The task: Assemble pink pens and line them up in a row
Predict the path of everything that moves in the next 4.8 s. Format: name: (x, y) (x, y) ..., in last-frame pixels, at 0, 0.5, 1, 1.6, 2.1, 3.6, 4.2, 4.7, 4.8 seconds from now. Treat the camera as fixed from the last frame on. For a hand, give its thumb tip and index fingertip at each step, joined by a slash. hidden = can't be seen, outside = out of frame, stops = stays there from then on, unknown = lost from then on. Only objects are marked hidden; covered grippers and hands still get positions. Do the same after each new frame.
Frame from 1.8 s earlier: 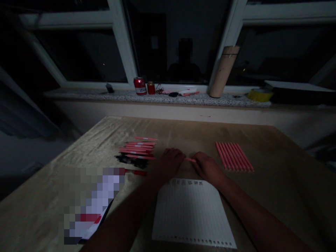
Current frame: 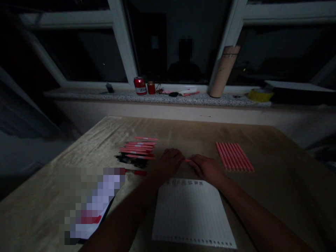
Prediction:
pink pen: (187, 160) (187, 160) (187, 160) (187, 161) (189, 162) (198, 158) stops
right hand: (191, 164)/(189, 163) (191, 164)/(189, 164) (191, 164)/(190, 165) (190, 164)/(190, 166) (192, 164)/(191, 165) (217, 146)/(200, 156) (223, 146)/(207, 157) (221, 146)/(207, 156) (220, 146)/(208, 156)

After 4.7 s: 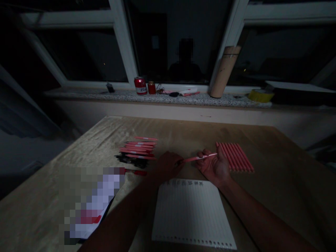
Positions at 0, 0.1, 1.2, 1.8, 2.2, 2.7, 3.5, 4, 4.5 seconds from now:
pink pen: (200, 157) (200, 157) (200, 158) (218, 160) (232, 179) (227, 179) stops
left hand: (185, 164)/(182, 163) (185, 164)/(182, 163) (184, 164)/(182, 163) (191, 173)/(191, 169) (202, 190)/(201, 185) (202, 190)/(199, 188) stops
right hand: (221, 146)/(208, 157) (221, 146)/(209, 156) (221, 146)/(211, 155) (207, 157)/(206, 164) (211, 179)/(219, 184) (207, 178)/(217, 184) (208, 178)/(219, 184) stops

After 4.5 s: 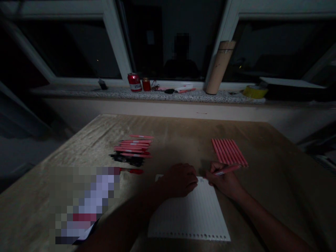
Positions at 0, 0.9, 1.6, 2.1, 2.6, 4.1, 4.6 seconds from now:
pink pen: (223, 172) (221, 174) (223, 173) (221, 174) (223, 172) (209, 164) (205, 165)
left hand: (197, 185)/(195, 184) (197, 185)/(195, 184) (197, 185)/(195, 184) (197, 184)/(195, 184) (197, 185)/(195, 184) (190, 168)/(190, 167) (182, 162)/(182, 165)
right hand: (205, 173)/(214, 178) (204, 173)/(212, 179) (204, 174)/(213, 179) (204, 175)/(213, 179) (206, 175)/(215, 180) (231, 154)/(216, 160) (218, 163)/(209, 164)

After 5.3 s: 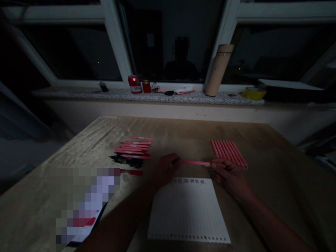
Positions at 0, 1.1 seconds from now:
left hand: (182, 162)/(180, 167) (188, 171)/(185, 173)

